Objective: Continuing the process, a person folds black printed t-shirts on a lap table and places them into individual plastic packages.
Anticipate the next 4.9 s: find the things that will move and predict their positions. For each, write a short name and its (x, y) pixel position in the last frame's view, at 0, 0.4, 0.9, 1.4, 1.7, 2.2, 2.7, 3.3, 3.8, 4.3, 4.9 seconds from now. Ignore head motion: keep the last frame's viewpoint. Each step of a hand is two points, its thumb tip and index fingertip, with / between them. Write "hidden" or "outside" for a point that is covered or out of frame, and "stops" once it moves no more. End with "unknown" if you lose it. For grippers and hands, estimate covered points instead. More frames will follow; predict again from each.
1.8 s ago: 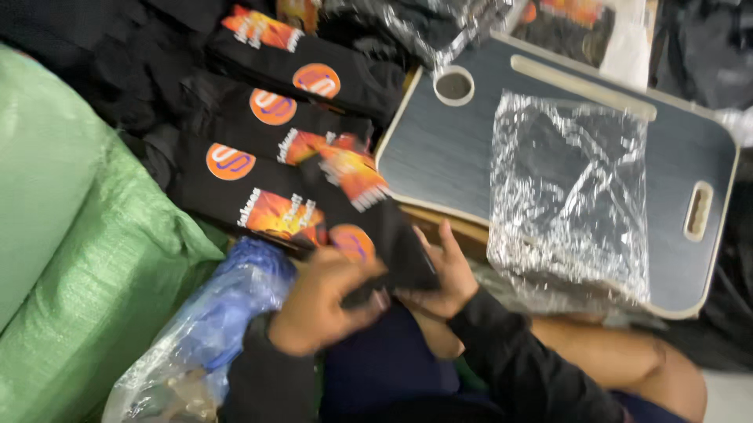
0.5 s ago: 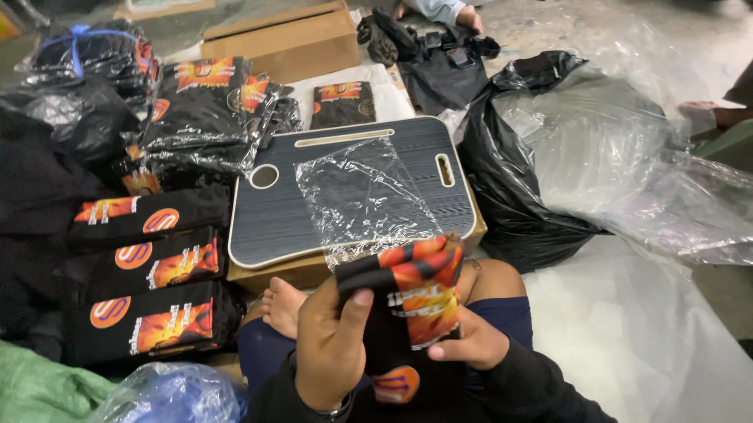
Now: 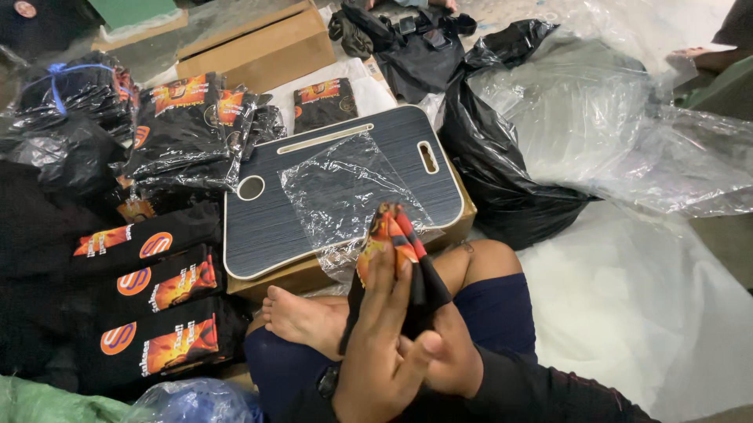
black printed t-shirt: (398, 276) (401, 309) (407, 308) (414, 315) (404, 319) (390, 332) (371, 333) (449, 278) (417, 296) (396, 292) (370, 248)
clear plastic package: (351, 194) (351, 194) (351, 194) (351, 194) (351, 194) (351, 194) (351, 194) (350, 205) (350, 198) (367, 202) (366, 161)
left hand: (431, 342)/(410, 269) (391, 311)/(381, 290) (389, 320)/(389, 316) (409, 326)/(404, 318) (410, 338)/(405, 321) (368, 355)/(377, 332) (341, 352)/(354, 329) (369, 264)/(362, 240) (363, 249)/(360, 249) (373, 263)/(368, 263) (300, 257)/(322, 227)
right hand: (395, 338)/(408, 268) (418, 316)/(397, 286) (422, 316)/(416, 293) (427, 311)/(418, 299) (428, 335)/(418, 311) (419, 369)/(399, 350) (407, 373)/(389, 354) (447, 269)/(440, 253) (414, 294)/(409, 277) (392, 289)/(387, 268) (391, 293)/(378, 270)

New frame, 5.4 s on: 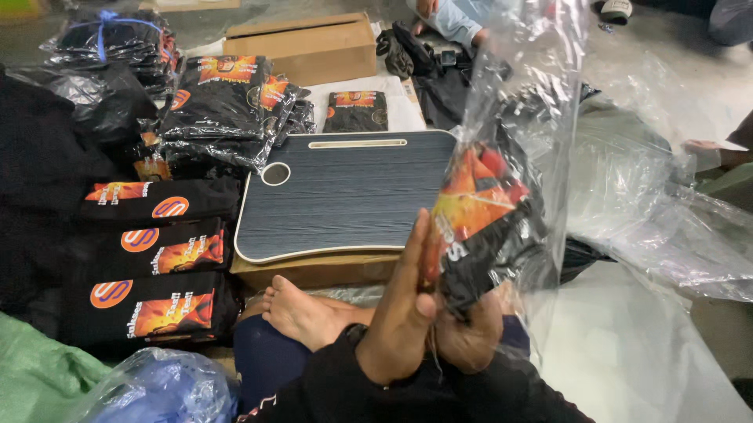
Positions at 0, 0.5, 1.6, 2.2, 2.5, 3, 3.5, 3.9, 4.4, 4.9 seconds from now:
black printed t-shirt: (482, 229) (446, 170) (366, 193) (354, 198) (362, 207) (380, 215) (377, 176) (380, 175) (380, 179) (379, 183)
clear plastic package: (512, 165) (444, 159) (378, 200) (374, 193) (377, 196) (375, 206) (377, 167) (379, 172) (378, 174) (378, 178)
left hand: (426, 306)/(423, 227) (429, 272)/(433, 240) (361, 229)/(357, 229) (345, 204)/(352, 218) (338, 218)/(342, 229) (338, 218)/(342, 229) (342, 160)/(326, 166) (390, 255)/(396, 241) (383, 253)/(382, 235) (370, 250)/(365, 236)
right hand: (436, 297)/(442, 257) (431, 151)/(426, 156) (374, 209)/(370, 198) (354, 223)/(354, 216) (372, 218)/(363, 207) (405, 228)/(399, 199) (389, 215)/(389, 190) (410, 241)/(397, 220) (429, 237)/(422, 206) (435, 239)/(420, 221)

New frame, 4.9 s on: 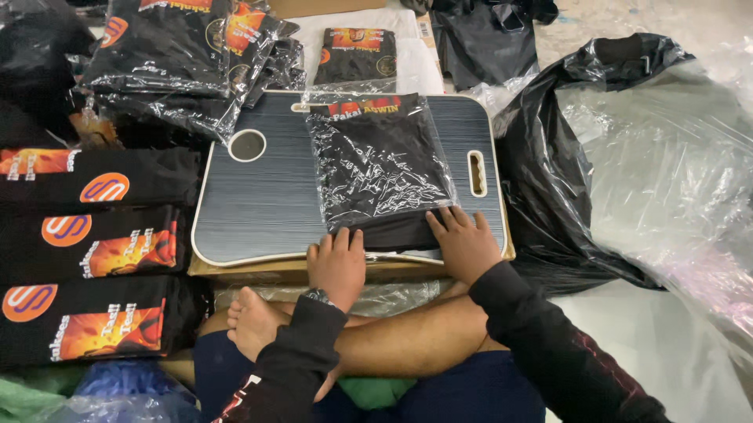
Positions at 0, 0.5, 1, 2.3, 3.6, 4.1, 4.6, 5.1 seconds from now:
black printed t-shirt: (379, 174) (366, 178) (356, 176) (358, 156) (382, 171) stops
clear plastic package: (379, 167) (389, 165) (394, 164) (406, 159) (383, 167) (395, 169) stops
left hand: (363, 259)/(358, 239) (382, 305)/(376, 270) (375, 305)/(368, 262) (384, 309)/(370, 263) (329, 250)/(329, 246) (329, 234)/(325, 236) (325, 235)/(305, 217) (321, 237)/(304, 215)
right hand: (445, 249)/(428, 222) (385, 261)/(390, 233) (377, 254)/(380, 226) (365, 213)/(367, 177) (448, 254)/(445, 247) (449, 242)/(451, 239) (439, 246)/(439, 230) (424, 267)/(430, 242)

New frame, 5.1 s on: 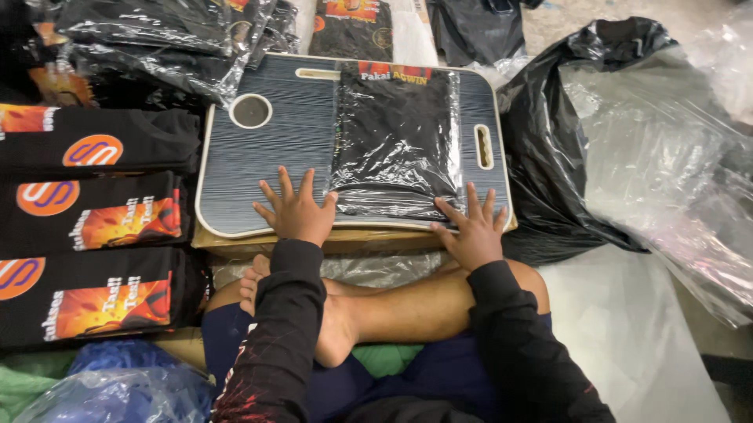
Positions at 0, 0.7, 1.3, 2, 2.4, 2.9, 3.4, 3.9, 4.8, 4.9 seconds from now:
black printed t-shirt: (394, 141) (397, 139) (418, 248) (363, 83) (345, 28) stops
clear plastic package: (397, 143) (397, 138) (429, 248) (370, 93) (345, 28) stops
clear plastic package: hidden hidden hidden hidden hidden hidden (747, 223) outside (503, 214) (514, 212)
left hand: (332, 203)/(311, 181) (326, 200)/(308, 185) (310, 197)/(306, 192) (317, 197)/(308, 194) (319, 201)/(313, 196) (312, 194)/(315, 197) (318, 204)/(315, 196) (319, 204)/(318, 196) (328, 197)/(329, 202) (323, 196)/(326, 198)
right hand: (433, 233)/(438, 209) (390, 247)/(390, 200) (488, 265)/(459, 253) unknown

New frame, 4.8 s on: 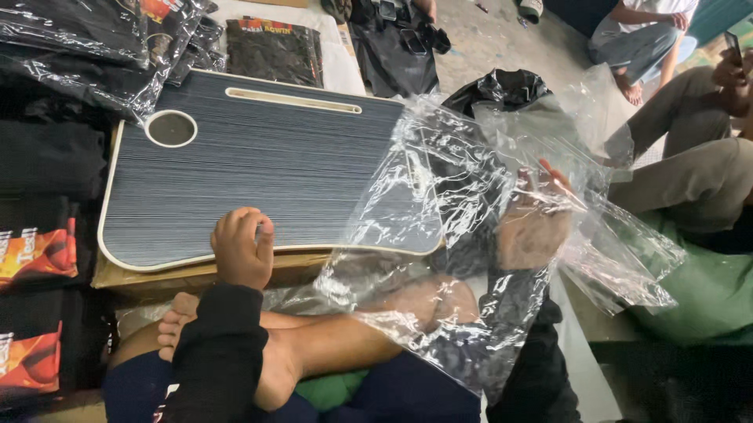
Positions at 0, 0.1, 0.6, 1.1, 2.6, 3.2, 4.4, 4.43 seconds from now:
clear plastic package: (441, 241) (450, 237) (336, 189) (318, 187) (340, 219) (349, 216) (352, 167) (353, 168)
left hand: (270, 230)/(269, 235) (265, 229)/(266, 231) (301, 239)/(285, 219) (306, 247)/(290, 229) (315, 152)/(297, 144) (316, 131)/(316, 138) (342, 194)/(340, 162) (342, 195)/(340, 162)
right hand: (562, 195)/(555, 173) (550, 199)/(553, 179) (367, 291)/(376, 260) (387, 240)/(393, 226) (393, 240)/(393, 236) (391, 246)/(383, 237) (409, 245)/(404, 250) (410, 254)/(403, 258)

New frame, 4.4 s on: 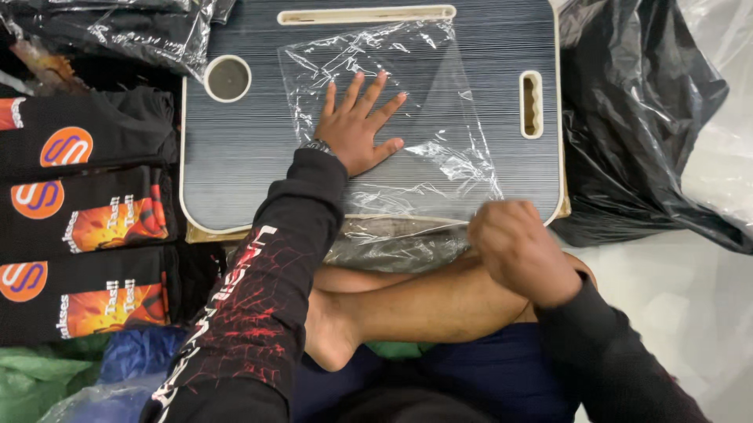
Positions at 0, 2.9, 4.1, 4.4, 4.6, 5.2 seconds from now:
clear plastic package: (391, 129) (398, 162) stops
black printed t-shirt: (75, 134) (157, 365) outside outside outside outside
left hand: (404, 148)/(404, 100) outside/(188, 370) (211, 404)/(187, 395) outside outside outside
right hand: (482, 242)/(472, 246) (352, 315)/(287, 343) (304, 416)/(314, 342) outside outside outside

